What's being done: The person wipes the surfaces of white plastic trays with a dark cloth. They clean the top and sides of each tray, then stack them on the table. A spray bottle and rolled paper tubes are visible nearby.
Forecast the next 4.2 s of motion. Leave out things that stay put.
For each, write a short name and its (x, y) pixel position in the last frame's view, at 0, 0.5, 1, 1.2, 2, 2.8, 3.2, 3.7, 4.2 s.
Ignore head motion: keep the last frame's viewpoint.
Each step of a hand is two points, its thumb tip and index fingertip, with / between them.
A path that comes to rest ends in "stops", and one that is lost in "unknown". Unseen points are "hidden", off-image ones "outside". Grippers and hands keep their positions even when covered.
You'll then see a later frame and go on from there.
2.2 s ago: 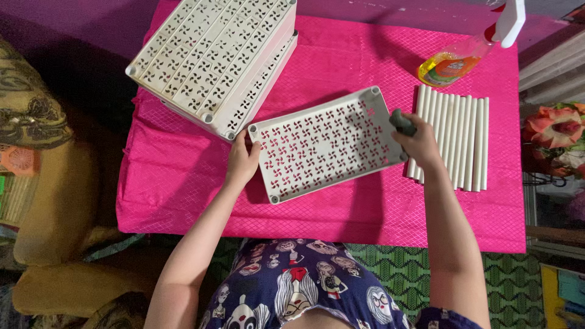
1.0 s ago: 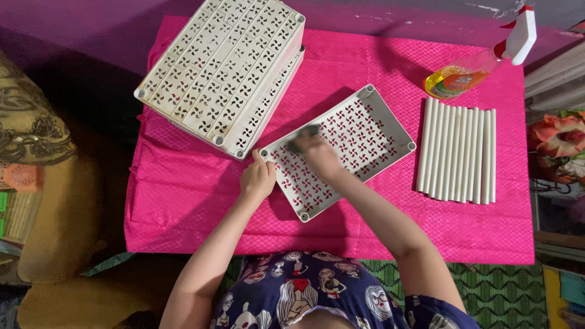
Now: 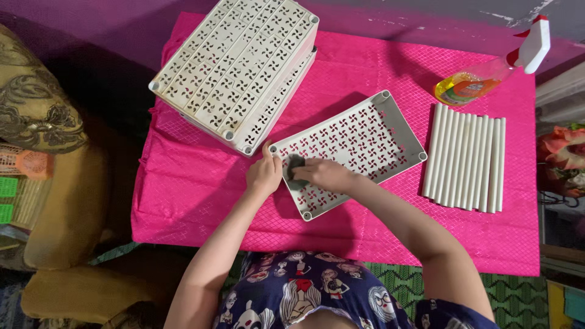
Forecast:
white perforated plastic tray: (346, 154) (346, 154) (345, 157) (346, 159) (348, 162) (350, 178) (351, 172) stops
dark green scrubbing cloth: (294, 171) (290, 166) (291, 167) (313, 204) (346, 194) (309, 171) (328, 185) (324, 190) (303, 173)
left hand: (275, 156)/(265, 141) (276, 155)/(268, 140) (276, 154)/(266, 139) (276, 153)/(268, 138) (280, 150)/(272, 137) (283, 150)/(277, 137) (282, 149)/(276, 135) stops
right hand: (308, 181)/(296, 177) (299, 176)/(288, 173) (304, 177)/(290, 168) (324, 205)/(311, 201) (352, 201)/(340, 195) (321, 174)/(307, 173) (337, 185)/(326, 183) (339, 197)/(324, 191) (318, 182)/(306, 172)

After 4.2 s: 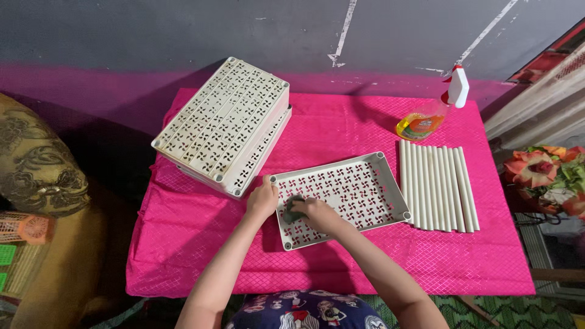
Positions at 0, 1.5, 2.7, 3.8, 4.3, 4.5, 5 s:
dark green scrubbing cloth: (293, 208) (296, 201) (351, 173) (339, 203) (327, 194) (347, 184) (329, 181)
right hand: (308, 214)/(296, 206) (311, 203)/(298, 198) (360, 176)/(356, 171) (352, 214)/(339, 203) (335, 202)/(329, 196) (352, 192)/(346, 179) (329, 190)/(329, 177)

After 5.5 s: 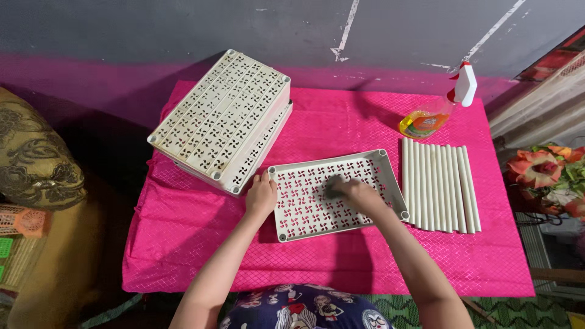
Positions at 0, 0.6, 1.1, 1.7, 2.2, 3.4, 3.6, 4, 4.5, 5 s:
dark green scrubbing cloth: (334, 186) (326, 190) (295, 210) (286, 213) (294, 203) (283, 222) (292, 221) (290, 221) (298, 223) (357, 212)
left hand: (272, 180)/(265, 170) (273, 181)/(267, 172) (274, 178)/(270, 172) (273, 178)/(268, 170) (274, 180)/(269, 169) (273, 165)/(268, 155) (273, 165)/(267, 154) (273, 165)/(268, 153) (270, 164)/(267, 152) (267, 163)/(264, 152)
right hand: (341, 197)/(329, 186) (337, 203)/(326, 190) (307, 218)/(294, 212) (298, 214)/(288, 211) (306, 211)/(293, 202) (294, 226)/(280, 216) (307, 225)/(292, 216) (304, 225)/(290, 216) (312, 226)/(301, 218) (364, 214)/(353, 204)

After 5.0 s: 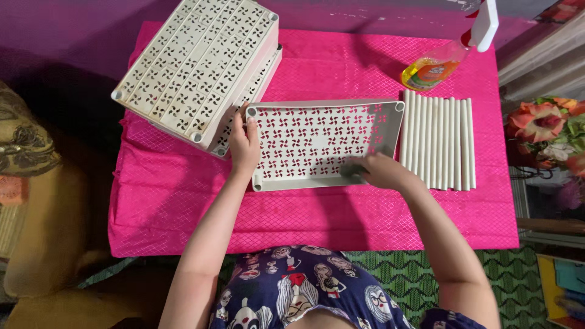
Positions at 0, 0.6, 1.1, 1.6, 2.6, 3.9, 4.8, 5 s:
dark green scrubbing cloth: (352, 169) (342, 168) (306, 171) (326, 122) (368, 106) (374, 110) (373, 121) (375, 104)
right hand: (359, 171)/(348, 160) (352, 168)/(340, 166) (320, 174)/(304, 173) (341, 133)/(324, 118) (373, 114)/(376, 104) (377, 125)/(371, 108) (371, 136)/(379, 121) (376, 118)/(379, 103)

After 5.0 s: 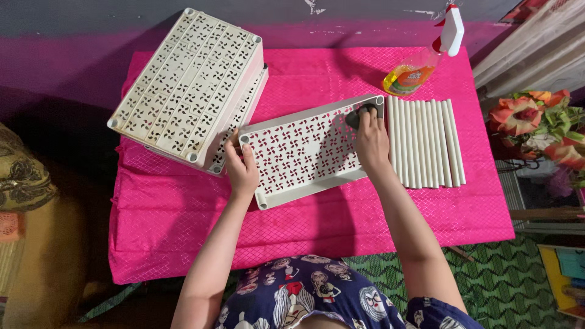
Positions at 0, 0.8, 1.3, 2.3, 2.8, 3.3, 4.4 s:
white perforated plastic tray: (314, 150) (314, 154) (313, 159) (312, 164) stops
dark green scrubbing cloth: (359, 116) (356, 174) (353, 160) (354, 181) (350, 174) (351, 170) (313, 152)
left hand: (245, 146)/(237, 132) (246, 143)/(241, 131) (253, 144)/(243, 136) (248, 150)/(242, 141) stops
right hand: (362, 130)/(364, 115) (360, 177)/(362, 167) (368, 163)/(355, 152) (359, 181)/(367, 184) (363, 173)/(362, 173) (363, 173)/(365, 169) (324, 154)/(317, 147)

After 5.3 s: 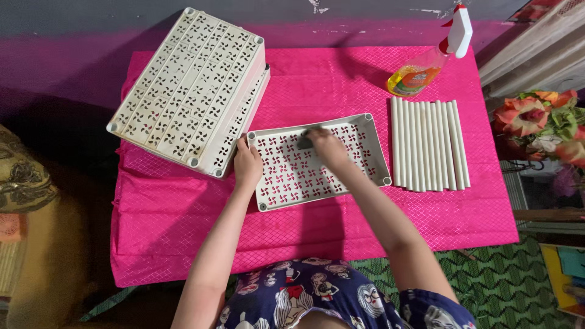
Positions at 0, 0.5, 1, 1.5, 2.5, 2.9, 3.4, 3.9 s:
dark green scrubbing cloth: (307, 139) (354, 159) (322, 195) (340, 196) (320, 152) (304, 141) (296, 143) (347, 136)
right hand: (319, 141)/(310, 132) (368, 163)/(365, 162) (325, 200)/(319, 196) (345, 200)/(337, 197) (332, 155)/(320, 151) (321, 149)/(309, 140) (310, 151)/(301, 140) (351, 147)/(354, 138)

